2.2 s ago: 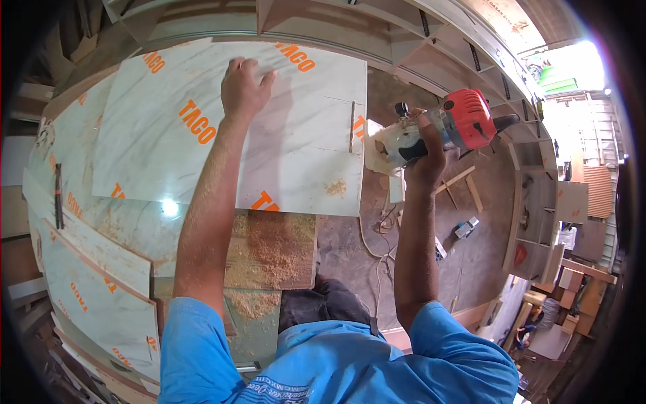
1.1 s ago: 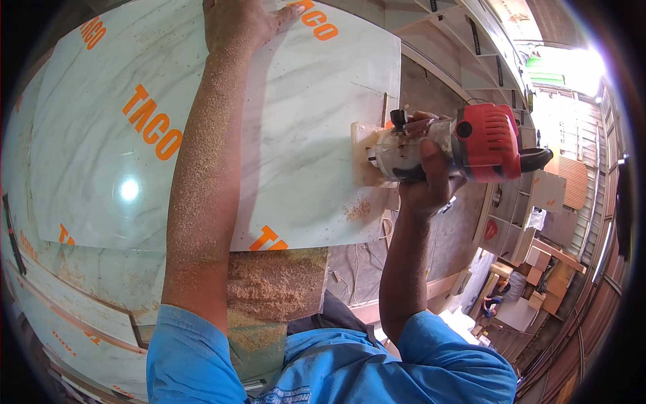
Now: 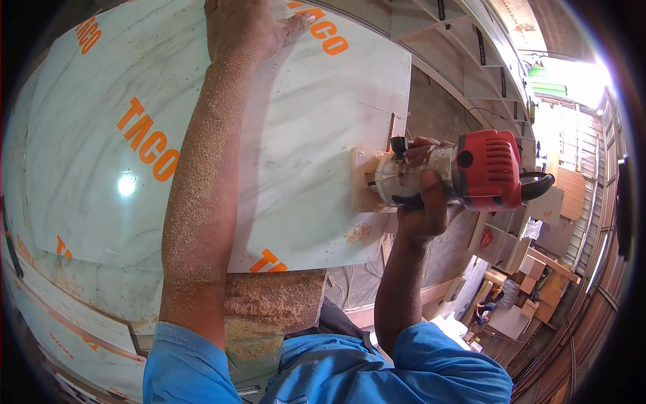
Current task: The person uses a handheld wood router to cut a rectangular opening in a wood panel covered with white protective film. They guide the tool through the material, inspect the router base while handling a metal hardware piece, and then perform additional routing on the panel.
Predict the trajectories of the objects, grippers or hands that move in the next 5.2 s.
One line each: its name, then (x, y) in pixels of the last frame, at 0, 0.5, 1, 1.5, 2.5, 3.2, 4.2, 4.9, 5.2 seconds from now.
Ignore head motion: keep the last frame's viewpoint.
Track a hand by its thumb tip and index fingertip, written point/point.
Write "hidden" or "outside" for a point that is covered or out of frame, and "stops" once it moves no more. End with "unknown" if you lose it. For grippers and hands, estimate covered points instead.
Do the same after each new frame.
red and silver handheld wood router: (444, 175) (444, 146) (446, 104) (446, 87) (443, 113) (439, 167) (442, 105) (437, 156) (440, 172)
left hand: (298, 17)/outside (298, 18)/outside (298, 21)/outside (300, 20)/outside (305, 13)/outside (307, 11)/outside (311, 14)/outside (305, 8)/outside (306, 9)/outside
right hand: (425, 177)/(433, 144) (426, 142)/(444, 115) (430, 95)/(443, 81) (431, 75)/(445, 66) (423, 102)/(443, 89) (415, 164)/(440, 138) (427, 91)/(448, 81) (416, 145)/(438, 128) (418, 167)/(442, 137)

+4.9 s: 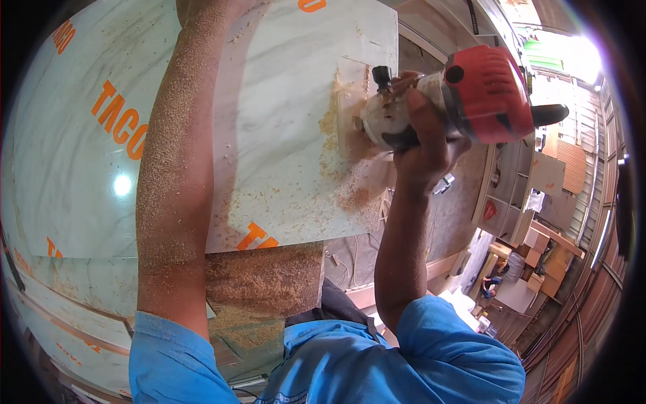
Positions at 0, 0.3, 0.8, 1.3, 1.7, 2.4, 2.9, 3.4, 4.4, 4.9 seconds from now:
red and silver handheld wood router: (436, 106) (441, 123) (442, 131) (435, 148) (436, 140) (441, 88) (440, 54) (439, 42) (438, 64) (443, 107)
right hand: (412, 95)/(433, 77) (416, 118)/(439, 86) (421, 128)/(434, 92) (416, 145)/(439, 102) (417, 136)/(440, 103) (420, 79)/(429, 62) (426, 39)/(438, 32) (423, 29)/(436, 22) (417, 47)/(420, 39) (424, 96)/(427, 76)

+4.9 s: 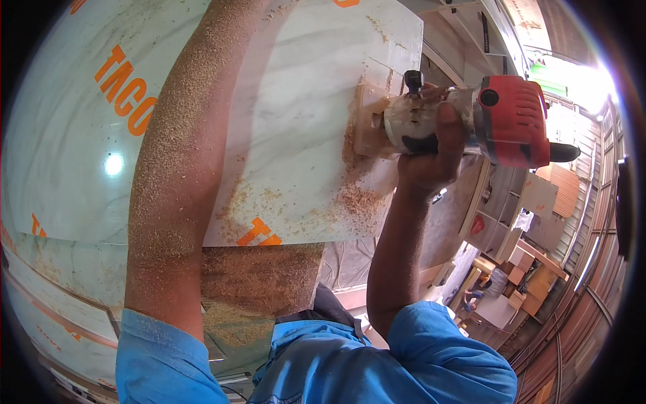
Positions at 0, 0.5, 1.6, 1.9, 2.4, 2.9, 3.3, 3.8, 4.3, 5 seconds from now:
red and silver handheld wood router: (462, 122) (459, 153) (466, 61) (466, 59) (466, 115) (460, 153) (457, 165) (451, 165) (465, 95) (468, 63)
right hand: (446, 109)/(450, 89) (430, 146)/(458, 114) (437, 49)/(454, 42) (452, 47)/(449, 35) (452, 101)/(451, 83) (447, 147)/(445, 114) (436, 163)/(462, 123) (425, 163)/(454, 125) (444, 83)/(445, 68) (449, 48)/(442, 38)

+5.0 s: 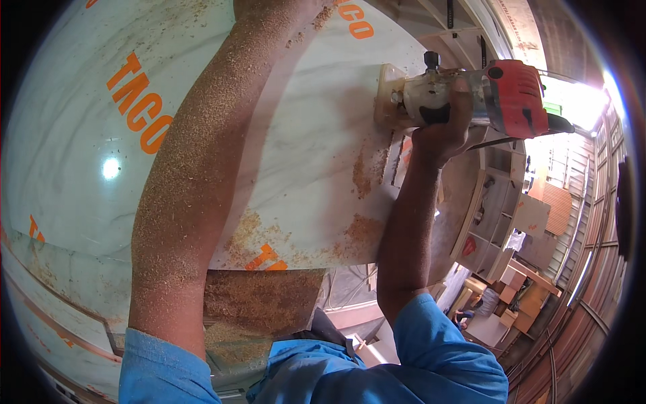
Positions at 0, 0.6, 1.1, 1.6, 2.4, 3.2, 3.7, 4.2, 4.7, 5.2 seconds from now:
red and silver handheld wood router: (471, 98) (475, 98) (491, 109) (476, 111) (470, 105) (474, 102) (473, 100) (473, 98) (470, 94) (469, 93)
left hand: outside outside (372, 20)/outside (387, 140)/(406, 73) (385, 126)/(402, 68) (387, 126)/(402, 72) (394, 125)/(401, 71) (392, 126)/(397, 74) (389, 124)/(397, 72) (385, 122)/(397, 69)
right hand: (454, 84)/(448, 73) (462, 86)/(461, 75) (478, 98)/(484, 89) (468, 98)/(484, 91) (462, 92)/(477, 84) (463, 89)/(479, 82) (463, 88)/(476, 79) (455, 84)/(471, 78) stops

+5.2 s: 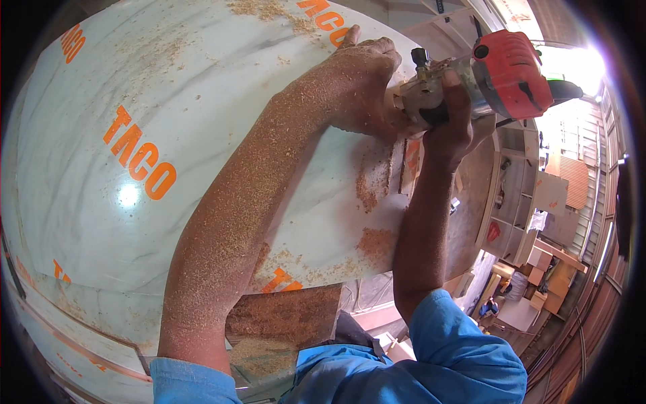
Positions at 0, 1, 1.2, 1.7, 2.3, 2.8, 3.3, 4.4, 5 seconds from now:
red and silver handheld wood router: (465, 86) (464, 83) (465, 84) (461, 83) (464, 86) (463, 85) (463, 87) (473, 93) (475, 98)
left hand: (384, 129)/(389, 71) (379, 130)/(390, 72) (379, 134)/(391, 75) (380, 131)/(388, 71) (382, 132)/(390, 75) (376, 127)/(386, 68) (378, 129)/(386, 67) (397, 123)/(388, 66) (399, 124)/(396, 64)
right hand: (447, 77)/(463, 64) (444, 74)/(461, 62) (445, 73)/(464, 63) (443, 69)/(464, 61) (445, 73)/(466, 63) (444, 72)/(462, 63) (439, 74)/(459, 60) (459, 83)/(450, 65) (452, 88)/(451, 70)

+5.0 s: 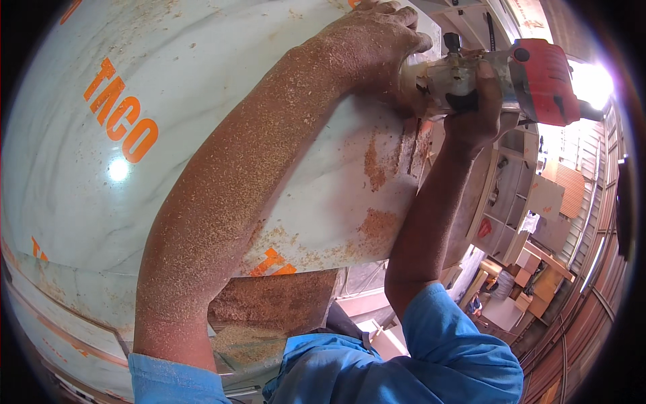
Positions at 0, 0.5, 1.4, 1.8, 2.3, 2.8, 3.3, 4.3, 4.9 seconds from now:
red and silver handheld wood router: (495, 83) (496, 80) (541, 125) (531, 180) (504, 186) (499, 191) (494, 194) (491, 185) (490, 185)
left hand: (413, 99)/(412, 38) (411, 96)/(407, 31) (422, 38)/(406, 8) outside (385, 6)/outside (373, 207)/(413, 115) (384, 194)/(409, 122) (380, 191)/(405, 118) (378, 192)/(409, 117)
right hand: (471, 70)/(469, 52) (463, 70)/(464, 54) (546, 123)/(540, 102) (539, 179)/(523, 149) (488, 173)/(498, 153) (490, 187)/(500, 156) (481, 192)/(488, 156) (476, 183)/(495, 146) (473, 183)/(494, 146)

